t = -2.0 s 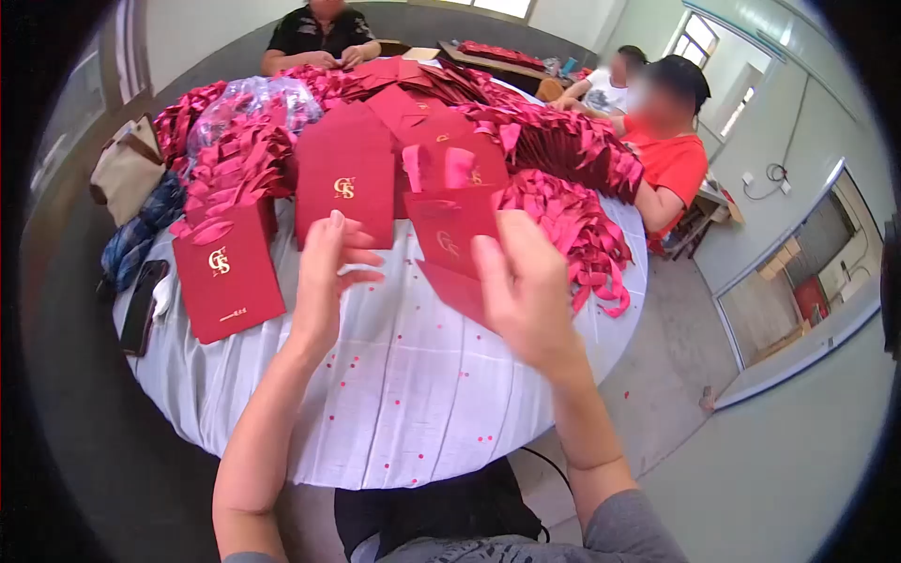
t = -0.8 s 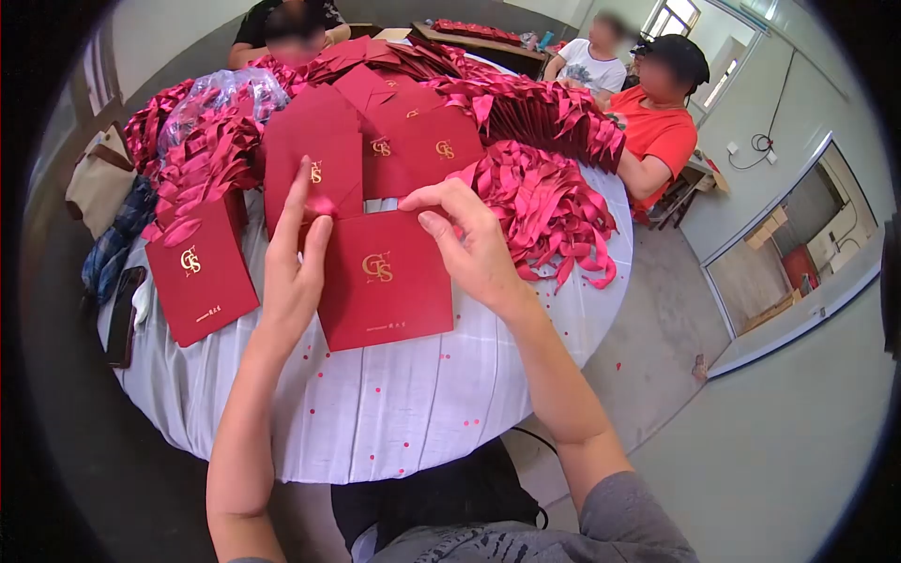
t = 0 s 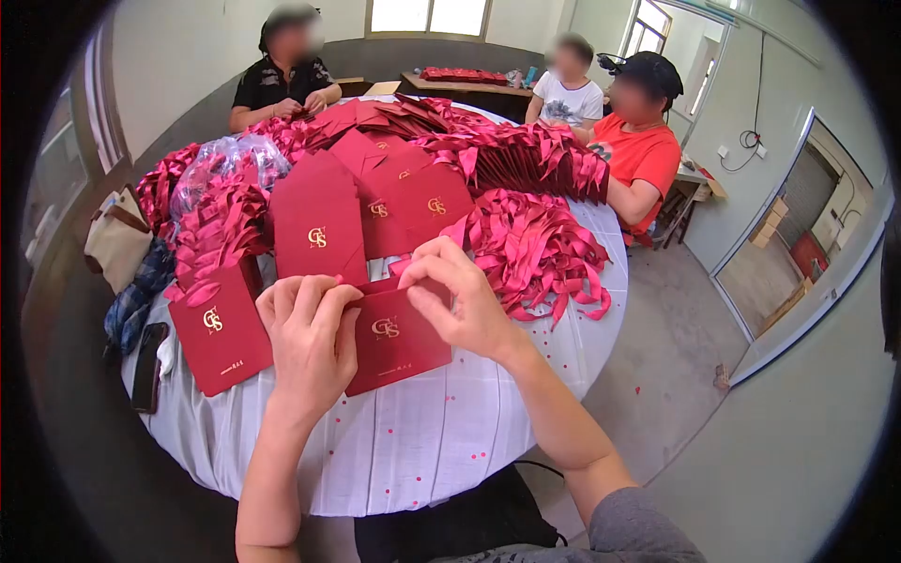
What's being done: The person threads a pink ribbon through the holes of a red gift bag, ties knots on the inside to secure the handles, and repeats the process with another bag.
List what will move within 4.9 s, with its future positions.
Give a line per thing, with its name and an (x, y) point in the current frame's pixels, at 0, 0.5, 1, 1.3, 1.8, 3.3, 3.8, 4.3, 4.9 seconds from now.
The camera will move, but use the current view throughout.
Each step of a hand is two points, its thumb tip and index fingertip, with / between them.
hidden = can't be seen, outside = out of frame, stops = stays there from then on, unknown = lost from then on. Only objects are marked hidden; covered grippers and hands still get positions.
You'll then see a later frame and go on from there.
red gift bag with gold logo: (394, 335) (393, 340) (397, 345) (404, 351) (394, 359) (398, 345) (406, 342) (409, 340) (405, 333)
left hand: (347, 310)/(351, 297) (344, 326)/(337, 318) (353, 328)/(351, 318) (362, 334)/(361, 321) (367, 342)/(362, 337) (363, 328)/(356, 323) (360, 322)/(356, 317) (360, 320)/(357, 311) (358, 319)/(353, 310)
right hand: (414, 289)/(410, 284) (405, 303)/(414, 294) (369, 290)/(381, 284) (341, 298)/(345, 296) (351, 278)/(360, 279) (492, 279)/(491, 263) (496, 317)/(491, 304) stops

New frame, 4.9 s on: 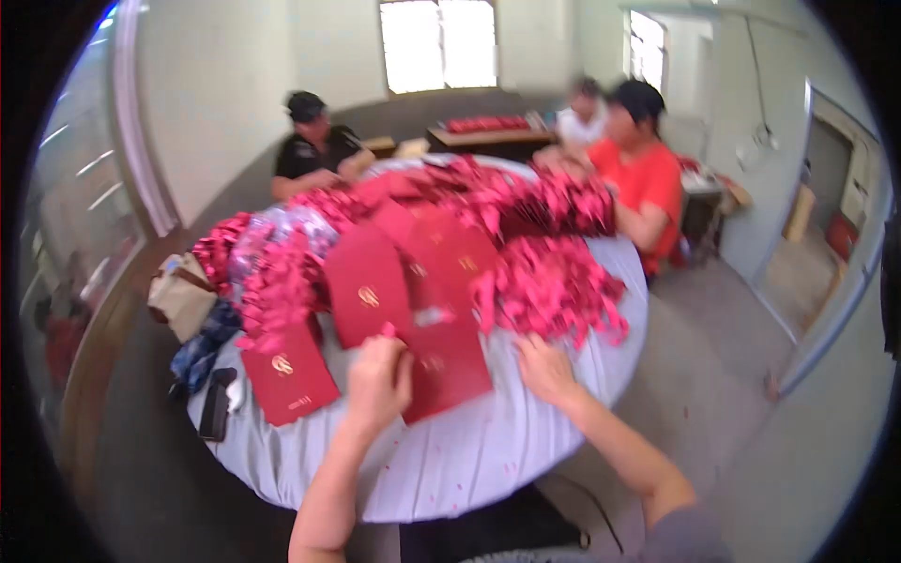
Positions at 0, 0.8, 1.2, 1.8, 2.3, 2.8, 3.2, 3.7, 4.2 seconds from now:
red gift bag with gold logo: (442, 366) (442, 368) (443, 369) (444, 370) (441, 383) (445, 390) (441, 394) (452, 396) (475, 373)
pink satin ribbon: hidden hidden hidden (498, 323) (482, 419) (474, 428) (473, 430) (474, 416) (490, 403)
right hand: (523, 355)/(518, 343) (519, 357)/(517, 348) (518, 353)/(515, 347) (493, 283)/(472, 268) (454, 352)/(448, 342) (438, 371)/(441, 365) (436, 376)/(442, 372) (446, 383)/(454, 379) (468, 391)/(476, 389)

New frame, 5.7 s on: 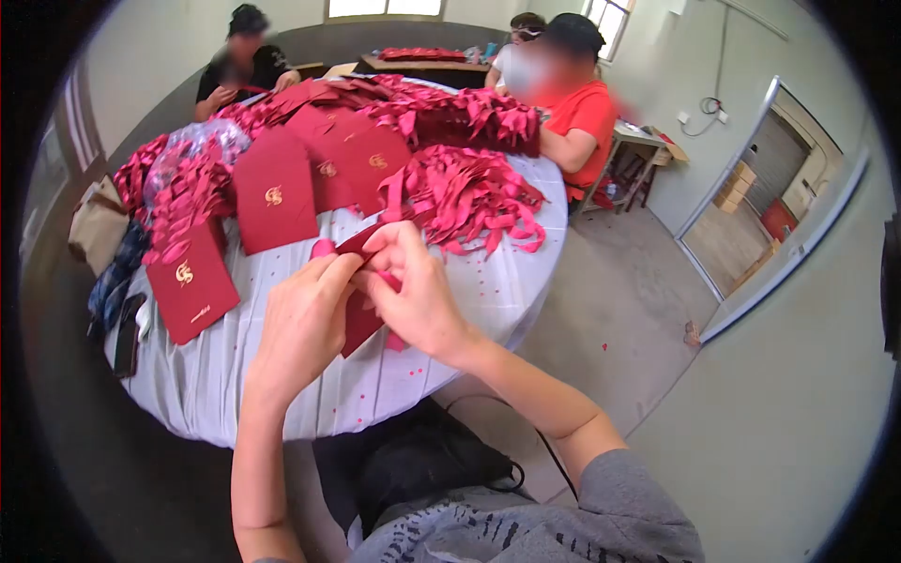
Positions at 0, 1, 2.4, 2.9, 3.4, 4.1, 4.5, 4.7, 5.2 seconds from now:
red gift bag with gold logo: (360, 296) (336, 298) (376, 280) (384, 278) (379, 275) (379, 281) (384, 278) (378, 277) (366, 274)
pink satin ribbon: (393, 312) (372, 326) (361, 295) (312, 245) (327, 259) (360, 296) (364, 295) (358, 292) (346, 286)
left hand: (344, 288)/(352, 266) (320, 291)/(326, 273) (341, 300)/(344, 269) (349, 305)/(356, 278) (345, 302)/(347, 277) (344, 294)/(348, 266) (345, 291)/(351, 263) unknown
right hand: (361, 272)/(373, 245) (343, 290)/(346, 268) (314, 223)/(323, 234) (278, 173)/(283, 193) (334, 178)/(333, 149) (747, 502)/(784, 507) (776, 492)/(797, 512) unknown

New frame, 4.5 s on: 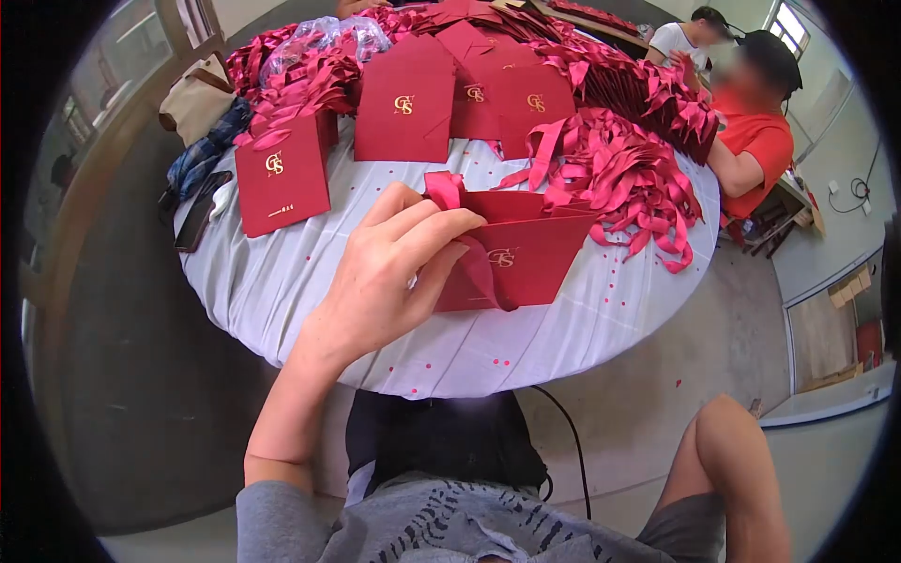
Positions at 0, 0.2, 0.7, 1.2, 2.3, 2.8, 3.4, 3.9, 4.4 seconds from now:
red gift bag with gold logo: (512, 256) (505, 251) (490, 241) (499, 229) (500, 206) (492, 224) (481, 223) (487, 227) (500, 225)
pink satin ribbon: (479, 267) (472, 261) (459, 247) (455, 256) (554, 248) (507, 259) (493, 272) (490, 284) (493, 290)

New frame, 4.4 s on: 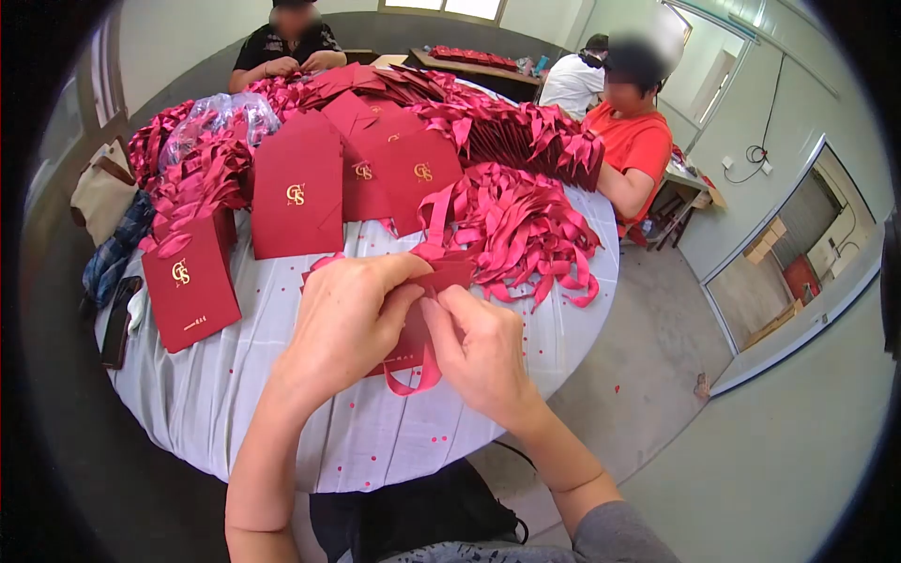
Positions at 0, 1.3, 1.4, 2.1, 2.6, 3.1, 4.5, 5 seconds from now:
red gift bag with gold logo: (408, 321) (413, 312) (425, 313) (438, 317) (450, 311) (452, 316) (446, 316) (441, 316)
pink satin ribbon: (415, 383) (445, 335) (456, 336) (458, 273) (466, 233) (454, 247) (474, 211) (456, 221)
left hand: (409, 291)/(416, 274) (418, 301)/(424, 250) (422, 304)/(425, 255) (421, 309)/(430, 284) (436, 314)/(430, 285) (442, 317)/(426, 313) (449, 319)/(426, 316) (451, 317)/(417, 326)
right hand: (432, 302)/(446, 319) (444, 272)/(446, 268) (436, 275)/(441, 272) (442, 204)/(444, 217) (456, 235)/(432, 232) (435, 216)/(423, 228) (470, 167)/(455, 168) (474, 148)/(439, 173)

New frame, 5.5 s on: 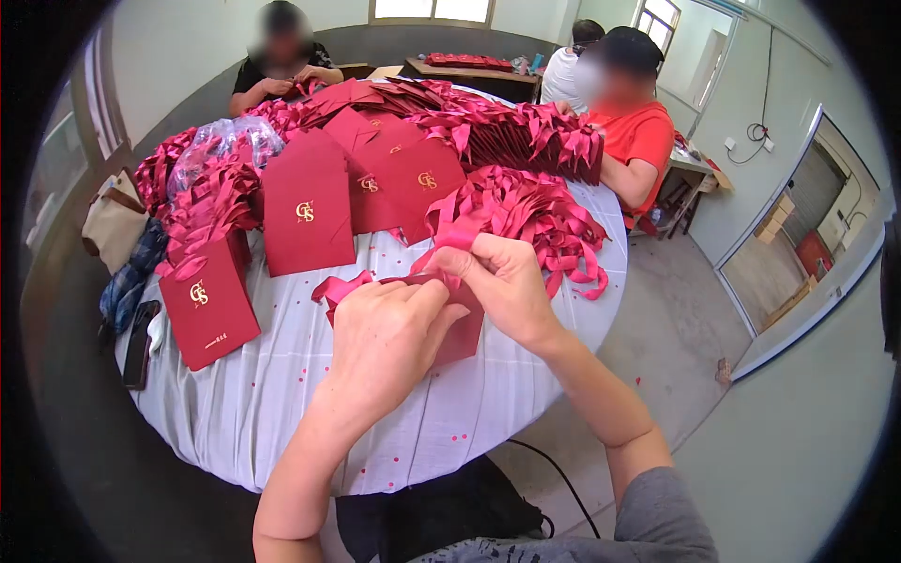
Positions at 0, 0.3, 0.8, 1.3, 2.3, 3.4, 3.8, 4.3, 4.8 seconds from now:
red gift bag with gold logo: (443, 324) (404, 325) (381, 360) (386, 382) (350, 385) (208, 333) stops
pink satin ribbon: (450, 256) (413, 284) (364, 312) (361, 333) (331, 336) (198, 289) (198, 289) (198, 289) hidden
red gift bag with gold logo: (306, 207) (306, 207) (306, 207) (306, 207) (306, 207) (309, 207) (375, 288) (374, 310) (369, 302)
left hand: (453, 312)/(425, 321) (379, 300)/(371, 282) (302, 288)/(333, 298) (301, 250)/(320, 255) (314, 344)/(300, 292) (273, 323)/(258, 281) (321, 281)/(324, 228) (347, 309)/(360, 283) (316, 306)/(319, 287)
right hand: (439, 254)/(431, 254) (429, 227)/(420, 232) (389, 265)/(385, 265) (380, 301)/(387, 297) (350, 291)/(356, 285) (335, 244)/(364, 227) (420, 315)/(438, 295) (417, 303)/(416, 270) (500, 241)/(494, 238)

